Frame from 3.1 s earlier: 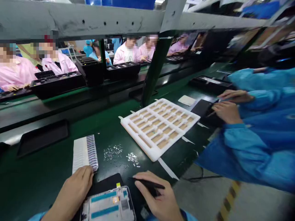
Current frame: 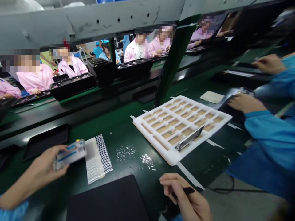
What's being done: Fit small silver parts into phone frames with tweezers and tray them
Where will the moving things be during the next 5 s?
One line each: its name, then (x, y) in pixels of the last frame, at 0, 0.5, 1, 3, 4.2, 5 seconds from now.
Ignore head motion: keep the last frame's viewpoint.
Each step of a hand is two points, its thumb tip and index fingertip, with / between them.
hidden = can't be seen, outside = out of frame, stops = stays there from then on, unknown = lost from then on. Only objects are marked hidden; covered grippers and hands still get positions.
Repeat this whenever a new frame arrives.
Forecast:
black tweezers: (184, 192) (192, 190) (177, 178) (173, 183) (150, 190) (151, 202)
phone frame with blue strips: (190, 138) (190, 138) (194, 135) (130, 202) (127, 208) (127, 206)
right hand: (172, 179)/(162, 186) (178, 180)/(165, 187) (173, 170)/(154, 170) (155, 179)/(152, 178) (140, 189)/(136, 189) (139, 197)/(133, 193)

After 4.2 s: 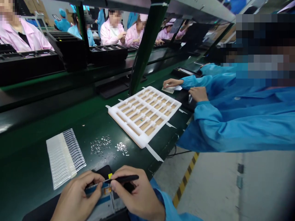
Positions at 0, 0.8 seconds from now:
black tweezers: (123, 179) (123, 191)
left hand: (101, 183)/(103, 186) (95, 193)/(102, 179)
right hand: (113, 181)/(109, 182) (112, 190)/(106, 188)

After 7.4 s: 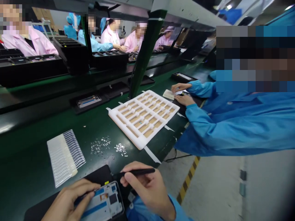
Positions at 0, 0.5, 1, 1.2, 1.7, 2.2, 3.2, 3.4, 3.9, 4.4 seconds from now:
black tweezers: (137, 172) (117, 185) (119, 184) (119, 185) (120, 195) (121, 199) (128, 181) (130, 180) (125, 214) (125, 213)
left hand: (94, 192)/(102, 189) (96, 189)/(103, 185) (98, 190)/(102, 187) (97, 190)/(101, 187) (100, 188)/(103, 186) (98, 189)/(102, 184) (81, 168)/(80, 166) (81, 169)/(79, 168) (88, 199)/(84, 199) (90, 203)/(91, 195)
right hand: (125, 173)/(122, 173) (108, 187)/(104, 189) (109, 186)/(105, 189) (109, 186)/(105, 188) (109, 195)/(103, 191) (109, 198)/(103, 194) (119, 180)/(114, 180) (119, 178)/(114, 178) (107, 207)/(103, 204) (110, 196)/(105, 199)

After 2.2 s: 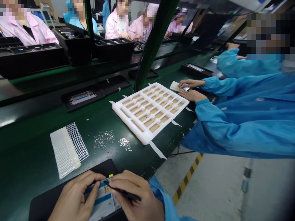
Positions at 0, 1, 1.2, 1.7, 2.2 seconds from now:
black tweezers: (125, 193) (134, 176) (135, 175) (130, 210) (130, 207)
left hand: (101, 181)/(106, 177) (84, 161)/(83, 158) (85, 162)/(82, 161) (91, 193)/(88, 192) (94, 195)/(95, 187)
right hand: (113, 191)/(107, 188) (124, 174)/(118, 174) (124, 173)/(119, 172) (112, 201)/(108, 198) (115, 190)/(110, 193)

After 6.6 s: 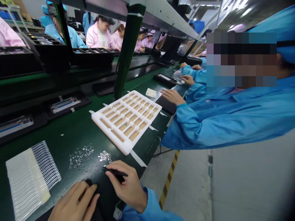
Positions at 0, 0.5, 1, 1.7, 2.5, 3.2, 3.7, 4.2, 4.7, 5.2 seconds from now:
black tweezers: (116, 172) (120, 169) (112, 166) (123, 164) (116, 164) (113, 169) (115, 162) (116, 161) (111, 162) (110, 160)
right hand: (110, 171)/(106, 170) (113, 168)/(109, 167) (100, 169)/(101, 170) (114, 162)/(112, 161) (108, 165)/(105, 164) (106, 170)/(102, 168) (108, 162)/(105, 160) (109, 161)/(105, 159) (104, 163)/(100, 161) (103, 161)/(99, 159)

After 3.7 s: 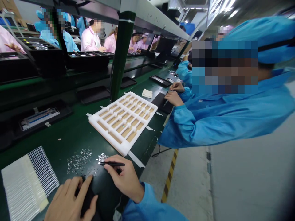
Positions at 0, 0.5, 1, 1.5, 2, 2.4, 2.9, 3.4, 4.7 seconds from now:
black tweezers: (113, 164) (114, 163) (109, 165) (108, 163) (109, 164) (106, 167) (109, 160) (108, 162) (107, 159)
left hand: (94, 193)/(93, 178) (93, 194)/(93, 178) (94, 192)/(91, 176) (92, 187)/(91, 167) (93, 189)/(88, 170) (93, 188)/(91, 167) (92, 190)/(92, 170) (92, 189)/(92, 168) (90, 186)/(92, 166)
right hand: (106, 165)/(103, 163) (107, 164)/(104, 162) (102, 166)/(98, 164) (101, 164)/(97, 162) (100, 166)/(96, 164) (99, 167)/(95, 166) (100, 162)/(99, 161) (98, 164)/(97, 164) (97, 161)/(98, 162)

